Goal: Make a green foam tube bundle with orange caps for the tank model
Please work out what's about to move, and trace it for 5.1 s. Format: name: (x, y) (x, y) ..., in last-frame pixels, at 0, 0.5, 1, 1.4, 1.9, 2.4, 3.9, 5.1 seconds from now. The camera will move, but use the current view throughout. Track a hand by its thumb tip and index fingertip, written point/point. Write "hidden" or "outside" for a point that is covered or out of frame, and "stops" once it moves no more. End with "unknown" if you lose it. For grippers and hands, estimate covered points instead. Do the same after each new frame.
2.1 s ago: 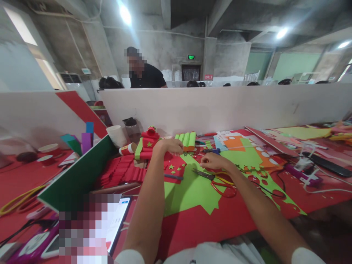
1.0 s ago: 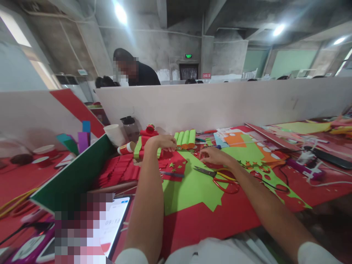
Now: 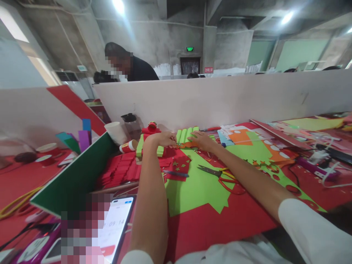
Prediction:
green foam tube bundle with orange caps: (187, 137) (189, 130) (195, 136) (195, 139) (194, 141) (194, 142) (196, 135) (194, 139)
left hand: (176, 147)/(176, 147) (175, 138)/(176, 138) (176, 141)/(175, 140) (179, 144)/(178, 144) (180, 146)/(177, 147) (181, 145)/(180, 147) (193, 142)/(195, 134) (197, 139)/(192, 141)
right hand: (198, 145)/(189, 140) (197, 134)/(193, 127) (201, 138)/(196, 132) (199, 141)/(194, 135) (199, 142)/(194, 138) (199, 144)/(193, 139) (206, 138)/(203, 129) (204, 140)/(200, 133)

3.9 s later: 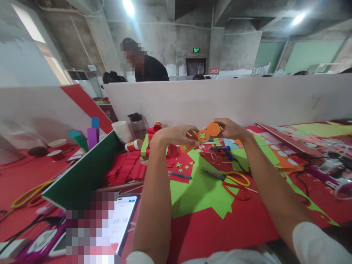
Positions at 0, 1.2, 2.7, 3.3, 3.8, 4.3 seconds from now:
green foam tube bundle with orange caps: (201, 137) (199, 141) (200, 140) (199, 141) (199, 140) (201, 128)
small green foam star: (202, 136) hidden hidden hidden (201, 139) (201, 126)
left hand: (198, 144)/(200, 136) (202, 141)/(197, 143) (202, 138)/(201, 139) (200, 145)/(198, 141) (201, 135)/(200, 139) (196, 140)/(200, 128)
right hand: (212, 140)/(208, 131) (209, 143)/(205, 135) (210, 141)/(206, 133) (208, 143)/(204, 137) (209, 142)/(206, 135) (207, 134)/(206, 125)

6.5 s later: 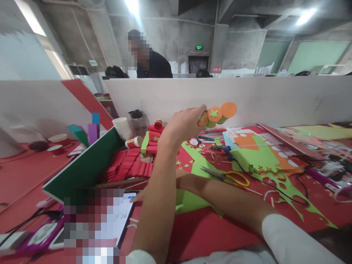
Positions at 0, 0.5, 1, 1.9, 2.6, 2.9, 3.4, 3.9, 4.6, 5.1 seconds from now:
green foam tube bundle with orange caps: (213, 117) (190, 121) (196, 133) (192, 140) stops
small green foam star: (215, 114) (190, 120) (196, 133) (195, 146) hidden hidden hidden hidden hidden hidden
left hand: (203, 125)/(204, 117) (186, 129)/(186, 122) (191, 140)/(193, 132) (180, 151)/(185, 142) (180, 161)/(182, 157) (181, 171)/(181, 165) (182, 169)/(183, 168) (193, 152)/(195, 153) (194, 147)/(193, 147) (196, 150)/(196, 150)

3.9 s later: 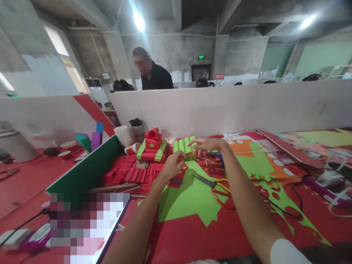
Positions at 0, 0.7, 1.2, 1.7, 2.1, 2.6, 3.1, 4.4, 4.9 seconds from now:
left hand: (184, 160)/(186, 160) (184, 154)/(184, 155) (187, 157)/(187, 157) (186, 157)/(188, 157) (185, 155)/(185, 155) (187, 156)/(186, 160) (185, 156)/(183, 160) (178, 157)/(178, 160) (181, 158)/(181, 161)
right hand: (192, 148)/(187, 147) (185, 154)/(179, 149) (189, 157)/(181, 150) (188, 155)/(186, 153) (190, 155)/(191, 157) (191, 158)/(191, 159) (190, 156)/(190, 157) (212, 148)/(217, 150) (221, 159)/(227, 157)

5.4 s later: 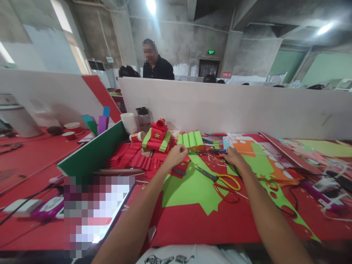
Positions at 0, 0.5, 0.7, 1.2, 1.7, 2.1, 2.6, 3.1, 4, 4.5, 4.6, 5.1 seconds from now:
blue hot glue gun: (222, 153) (224, 145) (225, 140) (227, 132) (225, 131) (221, 140) (211, 146) (209, 149) stops
right hand: (223, 155)/(226, 154) (225, 149)/(227, 149) (226, 145)/(228, 145) (232, 139)/(234, 138) (226, 141)/(229, 137) (216, 141)/(218, 148) (206, 150)/(207, 155) stops

